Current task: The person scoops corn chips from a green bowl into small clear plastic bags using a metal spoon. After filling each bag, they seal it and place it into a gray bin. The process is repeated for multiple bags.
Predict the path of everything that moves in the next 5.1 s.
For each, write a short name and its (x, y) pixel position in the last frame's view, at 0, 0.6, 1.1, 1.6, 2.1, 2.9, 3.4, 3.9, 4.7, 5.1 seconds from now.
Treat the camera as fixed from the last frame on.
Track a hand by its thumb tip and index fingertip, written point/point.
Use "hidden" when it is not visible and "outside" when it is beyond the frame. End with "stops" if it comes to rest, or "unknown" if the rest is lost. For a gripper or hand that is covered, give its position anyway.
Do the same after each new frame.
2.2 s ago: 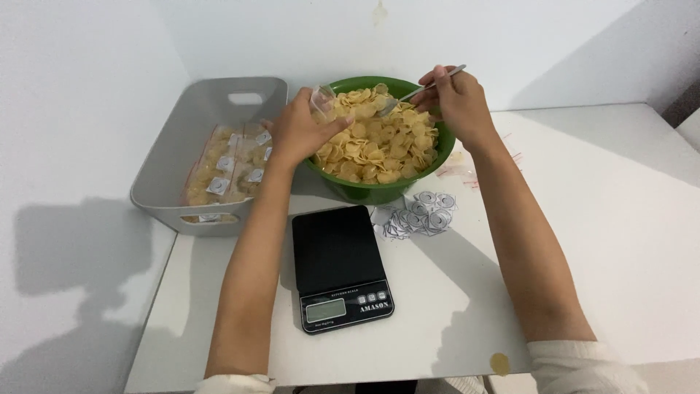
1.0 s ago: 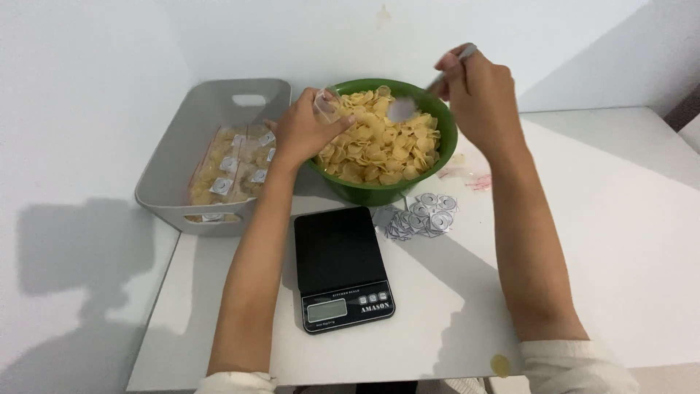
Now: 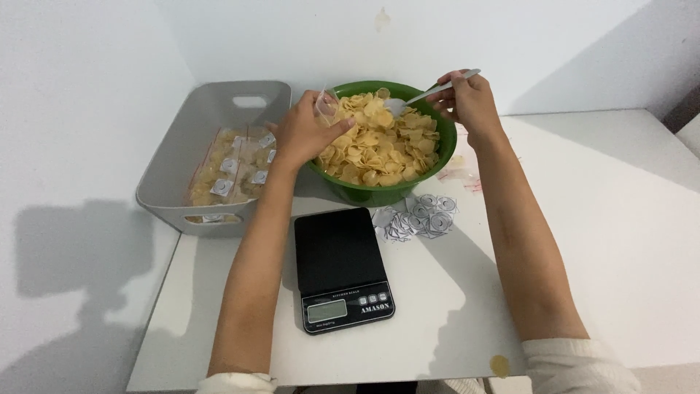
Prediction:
metal spoon: (429, 93) (424, 87) (425, 80) (389, 77) (433, 92) (423, 101) (420, 74) (382, 86) (419, 107) (411, 103)
right hand: (456, 72)/(439, 84) (457, 67)/(442, 78) (466, 60)/(449, 71) (418, 61)/(408, 70) (449, 68)/(442, 82) (452, 80)/(432, 90) (454, 53)/(442, 66) (408, 77)/(394, 82) (439, 89)/(422, 98) (436, 85)/(419, 92)

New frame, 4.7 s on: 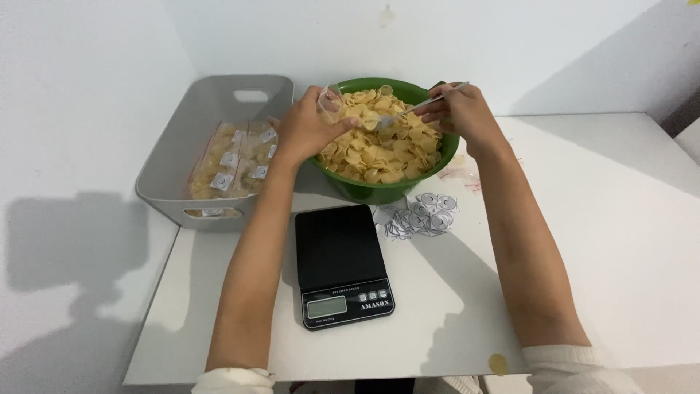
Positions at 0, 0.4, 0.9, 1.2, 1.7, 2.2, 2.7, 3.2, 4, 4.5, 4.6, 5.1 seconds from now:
metal spoon: (422, 105) (415, 102) (409, 74) (389, 86) (433, 111) (419, 111) (423, 83) (392, 87) (420, 107) (418, 100) (418, 98) (383, 87)
right hand: (443, 88)/(426, 96) (440, 84)/(422, 91) (446, 59)/(431, 68) (420, 70)/(408, 79) (455, 83)/(442, 100) (440, 92)/(422, 101) (458, 67)/(444, 76) (425, 68)/(409, 80) (441, 86)/(421, 99) (452, 82)/(428, 89) (453, 80)/(430, 87) (410, 77)/(399, 84)

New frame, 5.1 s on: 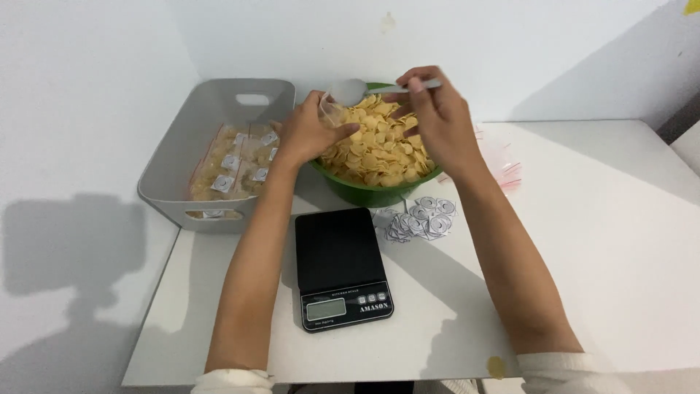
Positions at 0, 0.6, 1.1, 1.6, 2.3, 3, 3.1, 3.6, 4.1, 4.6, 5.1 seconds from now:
metal spoon: (385, 90) (421, 120) (424, 98) (421, 98) (410, 76) (417, 108) (421, 102) (409, 79) (420, 78) (419, 113) (422, 99)
left hand: (363, 124)/(328, 98) (353, 123)/(335, 100) (353, 121)/(335, 100) (355, 122)/(335, 101) (356, 121)/(331, 101) (350, 120)/(329, 100) (352, 120)/(330, 101) (353, 122)/(333, 99) (353, 127)/(332, 99) (343, 126)/(326, 102) (345, 120)/(333, 101)
right hand: (411, 81)/(401, 87) (425, 102)/(411, 119) (450, 84)/(430, 90) (452, 85)/(432, 89) (441, 56)/(424, 68) (447, 90)/(426, 97) (449, 84)/(429, 92) (448, 58)/(424, 71) (452, 60)/(433, 71) (441, 94)/(422, 103) (452, 82)/(430, 89)

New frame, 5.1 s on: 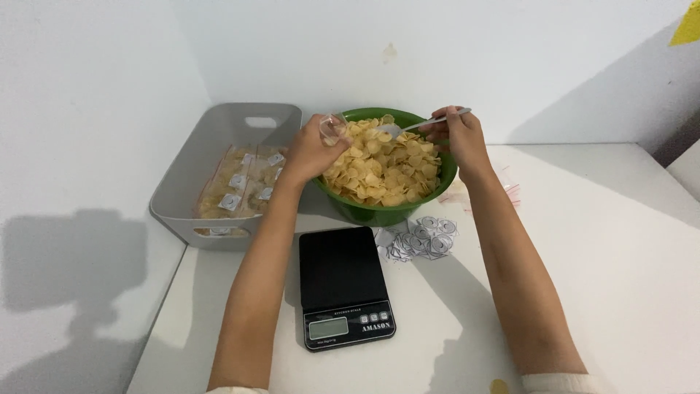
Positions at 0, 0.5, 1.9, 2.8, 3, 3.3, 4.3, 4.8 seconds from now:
metal spoon: (422, 124) (418, 109) hidden (431, 169) stops
small clear zip bag: (334, 135) (338, 136) (350, 138) (364, 120) (361, 121) (360, 126) (363, 124) (356, 115)
left hand: (349, 143)/(338, 125) (360, 150)/(339, 126) (361, 123)/(363, 104) (372, 124)/(367, 140) (371, 121)/(361, 144) (357, 123)/(350, 147) (376, 134)/(361, 144) (366, 129)/(353, 110)
right hand: (451, 108)/(430, 115) (449, 94)/(428, 104) (374, 157)/(379, 122) (354, 148)/(375, 154) (354, 145)/(374, 148) (364, 151)/(385, 156) (367, 143)/(386, 164) (360, 140)/(371, 150)

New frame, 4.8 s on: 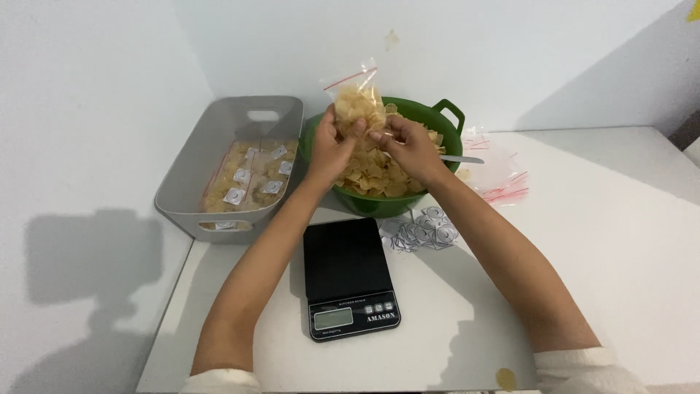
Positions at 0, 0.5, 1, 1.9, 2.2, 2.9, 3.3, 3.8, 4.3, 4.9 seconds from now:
small clear zip bag: (358, 104) (363, 108) (363, 122) (368, 132) (366, 134) (368, 133) (362, 134) (377, 122) (369, 117) (368, 101)
left hand: (368, 118)/(355, 99) (372, 122)/(359, 100) (364, 116)/(360, 103) (351, 109)/(352, 96) (341, 109)/(348, 97) (336, 106)/(349, 97) (335, 104)/(348, 95) (371, 123)/(365, 116) (376, 124)/(364, 120) (368, 118)/(364, 114)
right hand: (362, 129)/(373, 139) (375, 120)/(381, 140) (372, 123)/(382, 106) (356, 155)/(384, 108) (358, 162)/(382, 105) (361, 155)/(378, 107) (361, 169)/(361, 145) (360, 144)/(373, 131) (362, 133)/(370, 129) (369, 120)/(382, 138)

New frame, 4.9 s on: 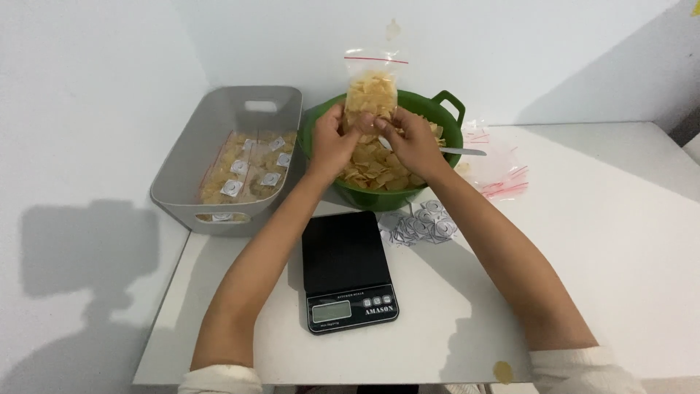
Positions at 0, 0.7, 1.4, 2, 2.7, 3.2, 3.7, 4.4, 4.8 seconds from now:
small clear zip bag: (372, 94) (367, 93) (367, 100) (366, 106) (368, 127) (363, 129) (367, 128) (368, 126) (376, 120)
left hand: (372, 112)/(367, 108) (370, 115)/(359, 97) (369, 110)/(364, 110) (367, 106)/(362, 97) (333, 100)/(350, 91) (333, 98)/(343, 87) (332, 100)/(343, 89) (336, 100)/(344, 87) (378, 111)/(373, 119)
right hand: (373, 114)/(386, 132) (371, 121)/(381, 124) (373, 122)/(383, 128) (370, 128)/(372, 114) (363, 145)/(373, 122) (354, 167)/(368, 139) (366, 156)/(369, 135) (360, 148)/(369, 116) (359, 135)/(370, 104)

